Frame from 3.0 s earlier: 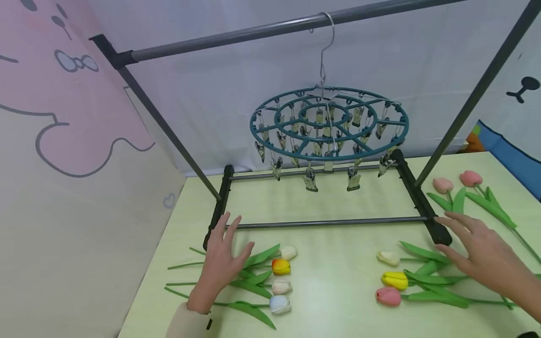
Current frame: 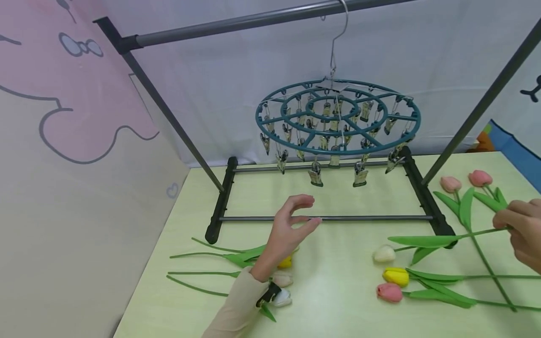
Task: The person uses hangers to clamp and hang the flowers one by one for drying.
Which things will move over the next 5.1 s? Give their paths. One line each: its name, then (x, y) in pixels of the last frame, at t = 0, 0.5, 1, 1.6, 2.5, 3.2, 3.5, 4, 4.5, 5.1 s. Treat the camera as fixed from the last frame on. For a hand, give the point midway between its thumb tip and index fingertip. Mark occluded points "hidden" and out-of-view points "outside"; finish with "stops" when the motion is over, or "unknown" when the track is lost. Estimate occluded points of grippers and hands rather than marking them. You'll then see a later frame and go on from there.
white tulip: (452, 238) (444, 234) (431, 235) (413, 236) (383, 240) (377, 242) (375, 241) (374, 237) (367, 236) (351, 233)
left hand: (315, 209) (326, 209) (346, 210) (362, 213) (383, 216) (387, 214) (384, 213) (377, 211) (369, 212) (351, 208)
right hand: (510, 225) (498, 213) (481, 214) (453, 215) (408, 220) (396, 221) (391, 218) (388, 215) (389, 200) (374, 178)

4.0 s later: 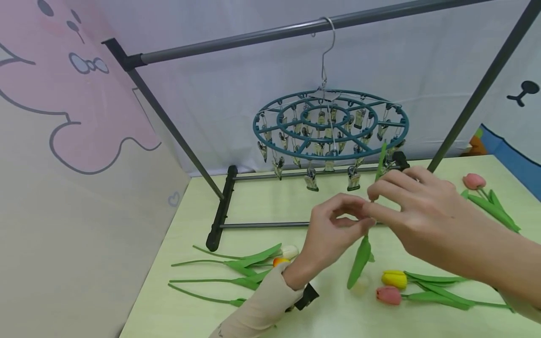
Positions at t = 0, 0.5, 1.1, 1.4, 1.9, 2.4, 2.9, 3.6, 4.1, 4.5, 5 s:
white tulip: (366, 238) (360, 236) (344, 234) (338, 230) (332, 226) (335, 225) (329, 222) (321, 209) (334, 206) (343, 203) (340, 203)
left hand: (369, 212) (361, 213) (344, 210) (336, 203) (329, 197) (329, 194) (322, 188) (315, 180) (325, 175) (335, 171) (335, 171)
right hand: (378, 216) (376, 201) (365, 181) (349, 180) (348, 179) (358, 180) (360, 184) (369, 182) (366, 182) (364, 183) (361, 184)

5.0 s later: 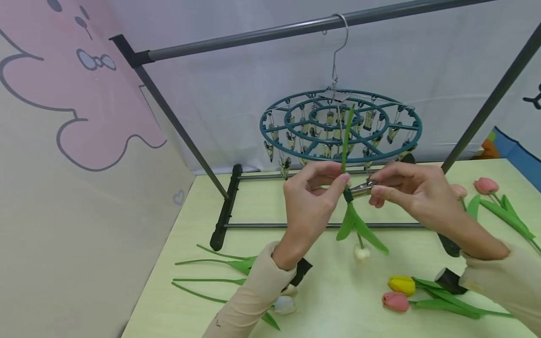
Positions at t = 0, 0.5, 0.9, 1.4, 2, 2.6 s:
white tulip: (350, 207) (341, 205) (327, 206) (311, 201) (307, 193) (307, 193)
left hand: (344, 172) (335, 177) (319, 179) (298, 179) (296, 193) (346, 186)
right hand: (371, 187) (366, 190) (368, 196) (378, 202) (401, 208) (428, 217)

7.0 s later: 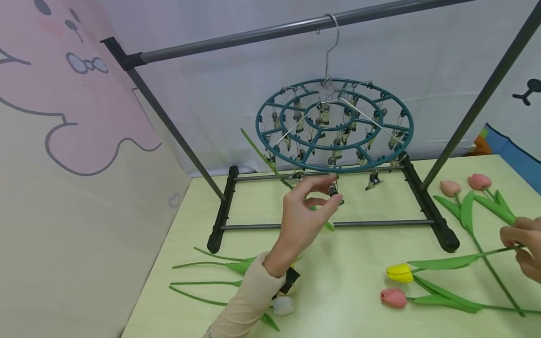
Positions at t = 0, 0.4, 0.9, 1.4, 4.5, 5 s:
yellow tulip: hidden (459, 245) (452, 236) (435, 239) (375, 235) (363, 227)
left hand: (337, 188) (339, 189) (339, 188) (339, 188) (372, 199) (362, 197)

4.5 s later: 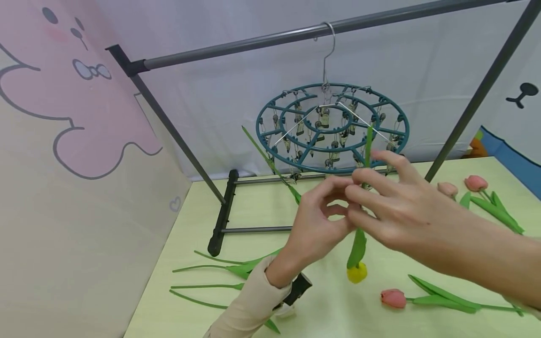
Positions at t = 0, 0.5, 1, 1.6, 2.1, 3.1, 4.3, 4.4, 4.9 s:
yellow tulip: (360, 234) (349, 226) (335, 222) (329, 220) (320, 215) (307, 209) (323, 208) (323, 209) (310, 208)
left hand: (359, 200) (349, 197) (335, 197) (324, 192) (315, 190) (300, 185) (314, 178) (314, 179) (298, 183)

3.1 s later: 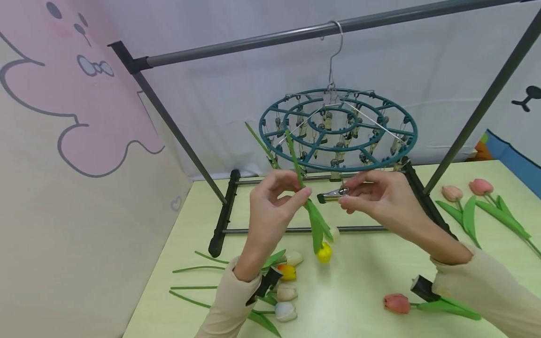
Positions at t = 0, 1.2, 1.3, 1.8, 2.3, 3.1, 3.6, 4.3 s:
yellow tulip: (311, 210) (327, 210) (327, 211) (313, 210) (296, 205) (278, 182) (278, 171) (278, 171)
left hand: (304, 187) (318, 180) (318, 180) (302, 184) (283, 187) (269, 191) (298, 183) (291, 184)
right hand: (341, 196) (347, 199) (345, 199) (343, 202) (360, 209) (383, 215) (408, 217) (444, 235)

